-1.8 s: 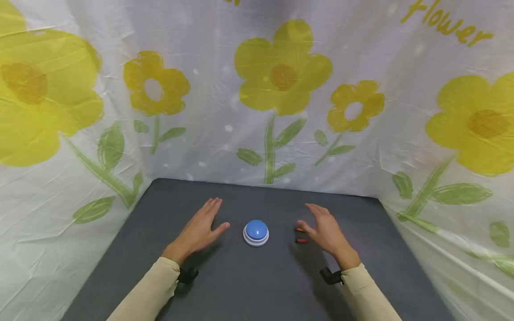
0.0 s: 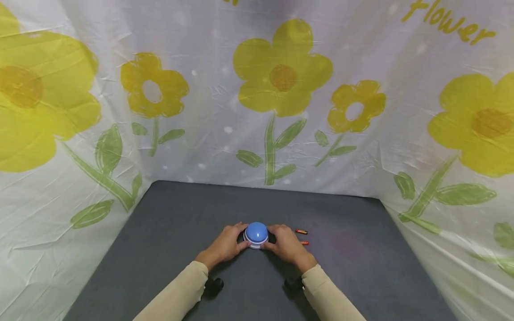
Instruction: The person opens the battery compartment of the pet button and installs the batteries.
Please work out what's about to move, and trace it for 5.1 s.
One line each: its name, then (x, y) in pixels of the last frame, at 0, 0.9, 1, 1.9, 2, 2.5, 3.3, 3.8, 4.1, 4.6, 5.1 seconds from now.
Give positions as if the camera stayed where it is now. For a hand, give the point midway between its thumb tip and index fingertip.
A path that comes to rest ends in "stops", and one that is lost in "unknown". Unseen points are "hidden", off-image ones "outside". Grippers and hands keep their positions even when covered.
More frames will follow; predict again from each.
blue and white pet button: (256, 235) (251, 214) (251, 213) (251, 224) (252, 226) (253, 235) (254, 238) stops
white battery cover: hidden hidden hidden (251, 216) (251, 218) (254, 228) stops
left hand: (246, 234) (236, 213) (235, 211) (237, 221) (238, 224) (241, 233) (241, 238) stops
right hand: (258, 237) (257, 218) (255, 218) (257, 225) (257, 228) (260, 239) (259, 228) (248, 230) stops

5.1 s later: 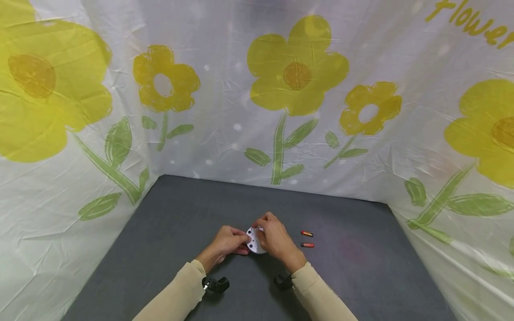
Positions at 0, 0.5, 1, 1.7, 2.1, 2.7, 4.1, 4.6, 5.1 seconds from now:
white battery cover: (259, 231) (283, 219) (324, 232) (332, 250) stops
red and black battery: (308, 234) (308, 234) (308, 234) (308, 234) (308, 234) (308, 234) (301, 224) (285, 213) (271, 219)
right hand: (252, 228) (278, 214) (320, 228) (328, 246) (328, 247) (319, 233) (293, 225) (277, 215) (265, 220)

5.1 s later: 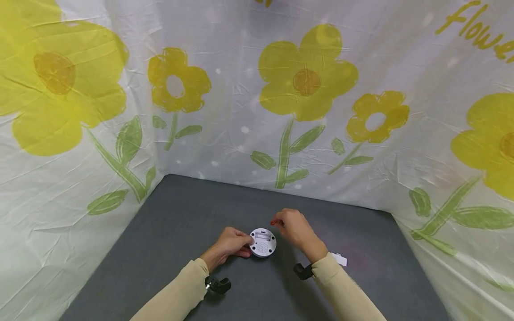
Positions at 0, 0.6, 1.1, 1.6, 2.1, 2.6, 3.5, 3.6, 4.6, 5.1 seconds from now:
red and black battery: (275, 222) (267, 232) (264, 235) stops
right hand: (269, 223) (261, 232) (260, 234) (258, 234) (261, 230) (267, 228) (265, 234) stops

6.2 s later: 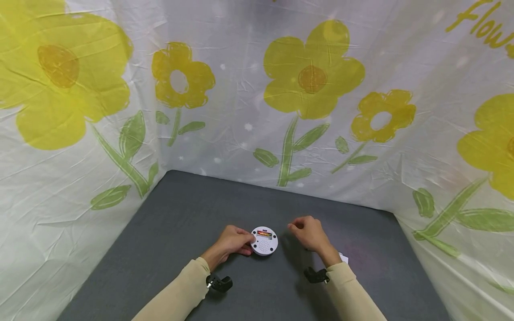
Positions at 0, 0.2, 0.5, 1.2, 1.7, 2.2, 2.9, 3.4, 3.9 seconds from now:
red and black battery: hidden hidden hidden (310, 248) (310, 249) (309, 246) (293, 232) (277, 226) (267, 222)
right hand: (284, 226) (287, 227) (292, 230) (304, 244) (305, 249) (302, 246) (287, 232) (272, 226) (262, 223)

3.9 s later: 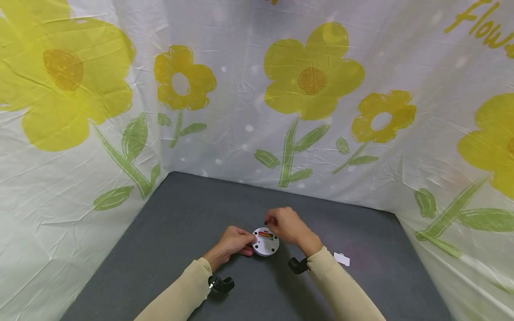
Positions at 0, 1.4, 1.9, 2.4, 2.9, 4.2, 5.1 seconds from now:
red and black battery: (268, 222) (261, 233) (263, 233) stops
right hand: (263, 224) (256, 233) (259, 235) (261, 227) (259, 231) (258, 231) (280, 225)

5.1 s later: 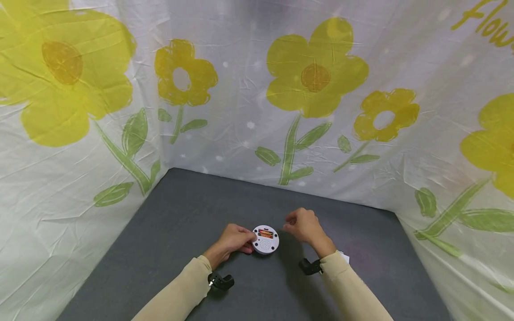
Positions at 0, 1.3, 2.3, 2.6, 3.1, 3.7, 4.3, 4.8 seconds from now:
white battery cover: (344, 257) (344, 257) (337, 256) (337, 255) (333, 247) (313, 228) (287, 220) (275, 221)
right hand: (281, 223) (325, 241) (334, 254) (332, 254) (328, 247) (307, 230) (282, 220) (270, 220)

